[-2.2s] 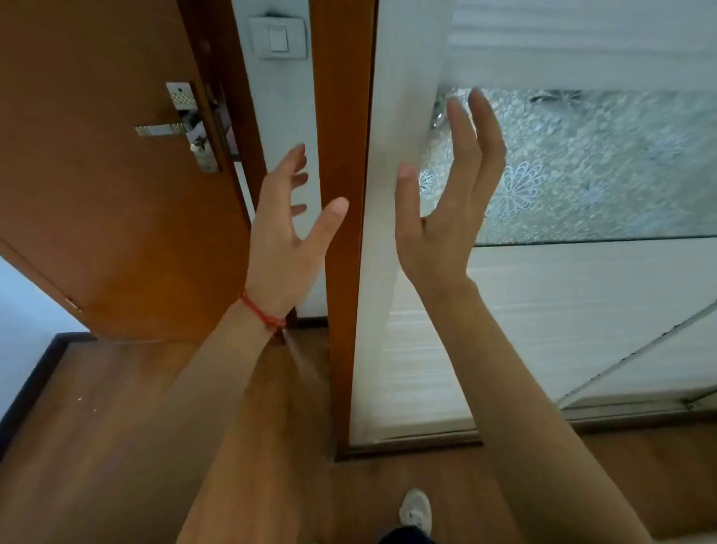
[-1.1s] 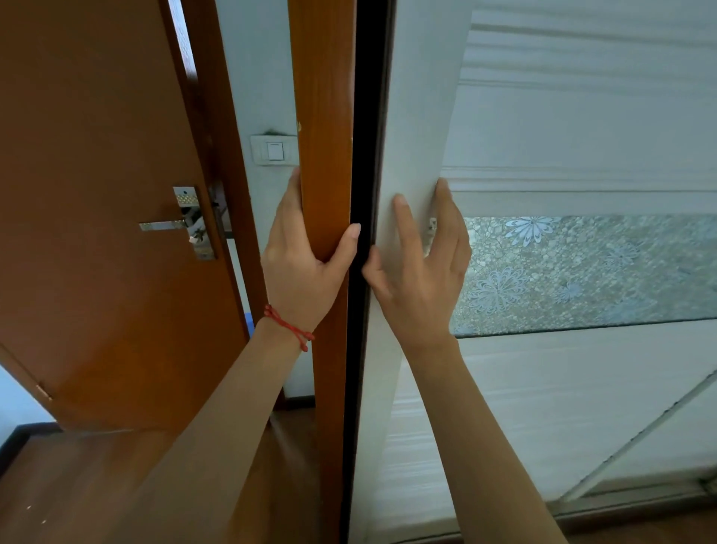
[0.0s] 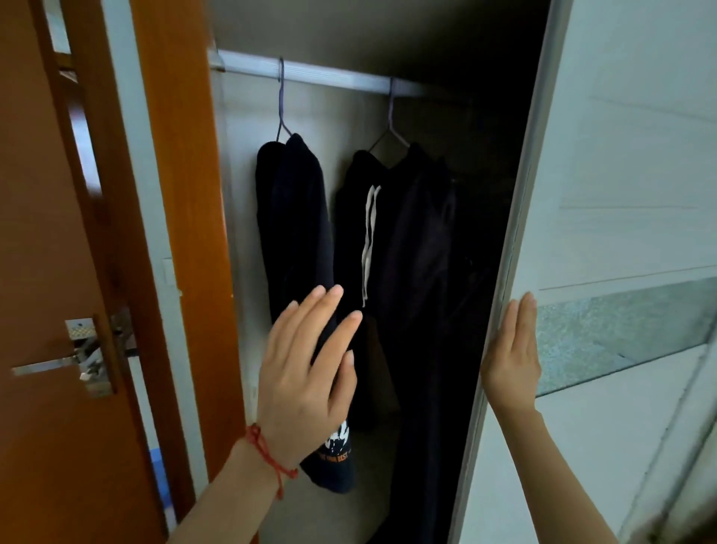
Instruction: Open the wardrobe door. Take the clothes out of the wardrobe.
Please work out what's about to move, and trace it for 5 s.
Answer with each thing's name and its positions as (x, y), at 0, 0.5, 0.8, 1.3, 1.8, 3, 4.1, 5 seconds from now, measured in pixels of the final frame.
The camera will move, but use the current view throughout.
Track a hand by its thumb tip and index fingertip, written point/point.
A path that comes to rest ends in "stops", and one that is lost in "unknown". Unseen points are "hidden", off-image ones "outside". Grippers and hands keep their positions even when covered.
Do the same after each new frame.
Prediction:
white sliding wardrobe door: (616, 331) (675, 290) (693, 276) outside stops
gray T-shirt on blue hanger: hidden (501, 271) (501, 271) (502, 283) (498, 287) (488, 242) (479, 291) (606, 426)
black T-shirt on blue hanger: hidden (526, 279) (526, 279) (526, 279) (526, 279) (521, 243) (514, 279) outside
left hand: (345, 340)/(353, 304) (454, 239)/(443, 217) (496, 182)/(488, 168) (523, 188)/(500, 170) (513, 185)/(493, 164) (487, 149)/(488, 155) (496, 208)/(496, 207) (653, 292)/(668, 282)
right hand: (513, 343)/(521, 302) (563, 345)/(565, 291) (586, 329)/(590, 282) (611, 328)/(640, 276) (628, 323)/(649, 277) (547, 153)/(546, 163) (536, 210)/(537, 221) outside

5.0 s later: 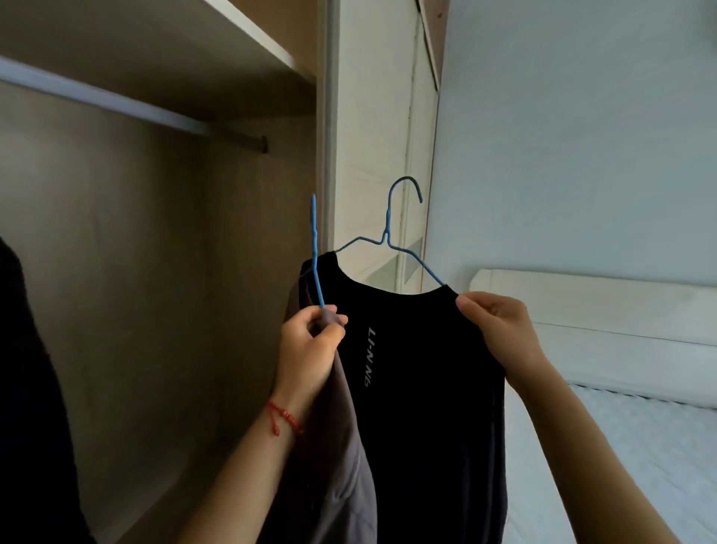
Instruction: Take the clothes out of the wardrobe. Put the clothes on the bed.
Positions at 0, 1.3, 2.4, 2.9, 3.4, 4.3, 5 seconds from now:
gray T-shirt on blue hanger: (336, 460) outside outside stops
black T-shirt on blue hanger: (426, 421) outside outside outside stops
black drawstring pants on hanger: (31, 415) (31, 415) (31, 415) (31, 415) (31, 415) (17, 319) (15, 302)
left hand: (338, 323)/(345, 313) outside outside outside (217, 417)/(210, 399) outside outside
right hand: (455, 297)/(442, 305) outside outside outside (264, 392)/(258, 386) outside (2, 189)/(32, 201)

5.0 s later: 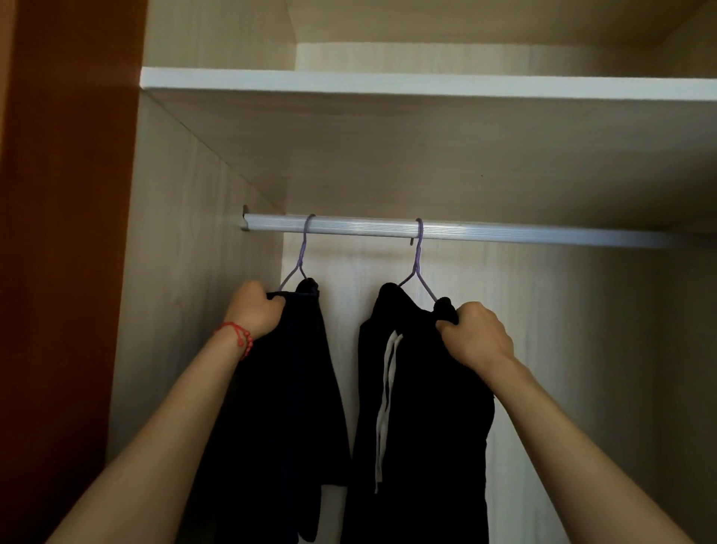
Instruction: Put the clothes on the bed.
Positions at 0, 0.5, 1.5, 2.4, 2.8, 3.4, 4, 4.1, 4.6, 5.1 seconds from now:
navy shorts with white print on hanger: (280, 415) (279, 417) outside outside hidden hidden hidden hidden hidden hidden
black drawstring pants on hanger: (423, 421) (403, 422) outside hidden hidden hidden hidden hidden hidden hidden
left hand: (278, 296)/(270, 317) (278, 291)/(278, 309) (340, 510)/(347, 530) outside unknown
right hand: (447, 322)/(459, 333) (448, 329)/(456, 347) outside unknown

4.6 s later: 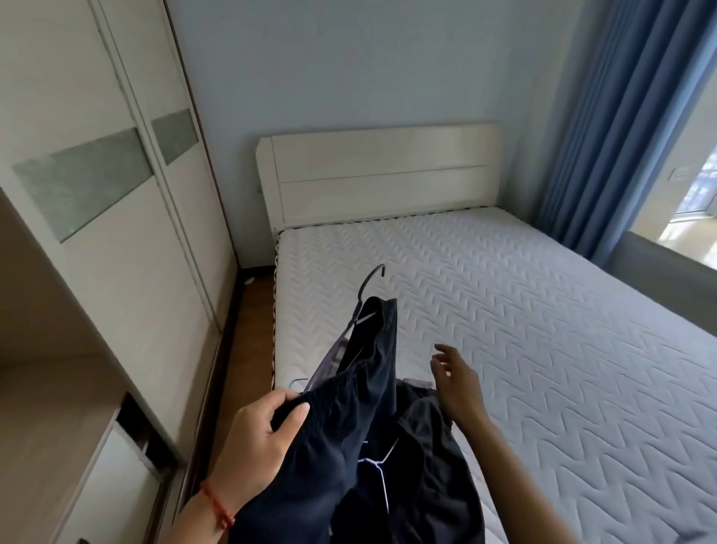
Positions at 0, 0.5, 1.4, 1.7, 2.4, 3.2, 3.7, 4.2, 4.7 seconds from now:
navy shorts with white print on hanger: (325, 449) (302, 424) outside outside outside outside outside outside outside
left hand: (311, 404)/(313, 401) (210, 384)/(214, 384) (453, 416)/(460, 379) outside outside outside outside outside (686, 312)/(678, 310)
right hand: (434, 359)/(432, 346) (379, 293)/(362, 257) outside unknown

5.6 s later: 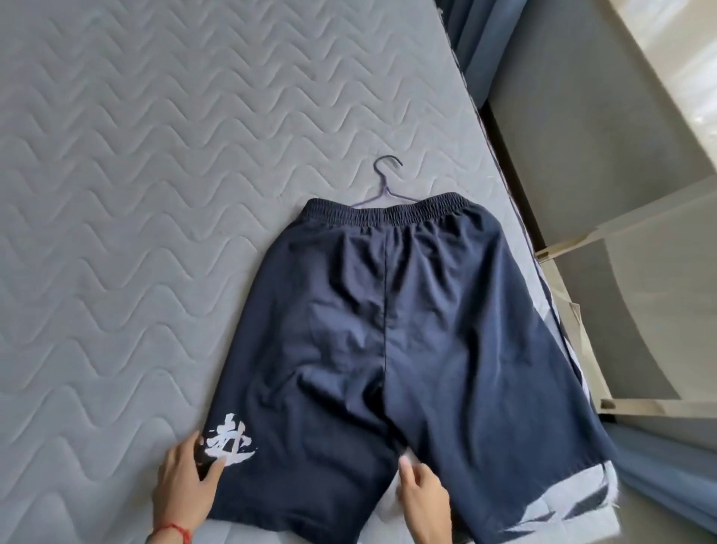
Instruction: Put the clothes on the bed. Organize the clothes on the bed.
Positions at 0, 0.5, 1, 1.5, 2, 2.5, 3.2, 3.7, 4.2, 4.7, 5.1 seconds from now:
navy shorts with white print on hanger: (392, 359) (394, 364) (392, 366) (398, 367) (411, 378) stops
left hand: (223, 468)/(203, 442) (244, 513)/(238, 499) (243, 519)/(235, 514) (237, 525)/(230, 537) outside outside outside unknown
right hand: (397, 458)/(397, 478) (405, 494)/(409, 502) (507, 494)/(504, 508) (502, 514)/(494, 521) (476, 511)/(470, 513) outside outside outside outside outside outside

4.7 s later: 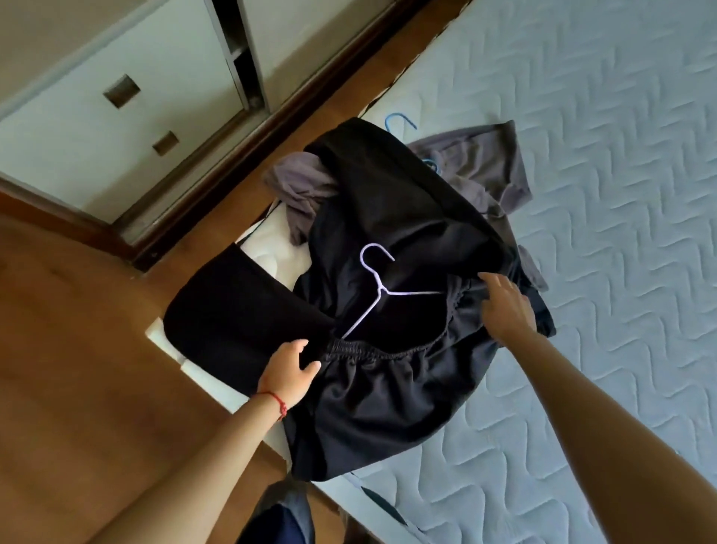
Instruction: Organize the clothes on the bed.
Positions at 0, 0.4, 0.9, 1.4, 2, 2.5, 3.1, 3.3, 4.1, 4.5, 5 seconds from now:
black drawstring pants on hanger: (370, 387) (371, 394) (381, 391) (358, 391) hidden hidden hidden hidden hidden hidden outside
left hand: (316, 361)/(304, 340) (326, 359)/(315, 355) (331, 425)/(321, 396) unknown
right hand: (489, 299)/(483, 271) (468, 295)/(464, 281) (501, 316)/(491, 295) (679, 151)/(655, 102) unknown

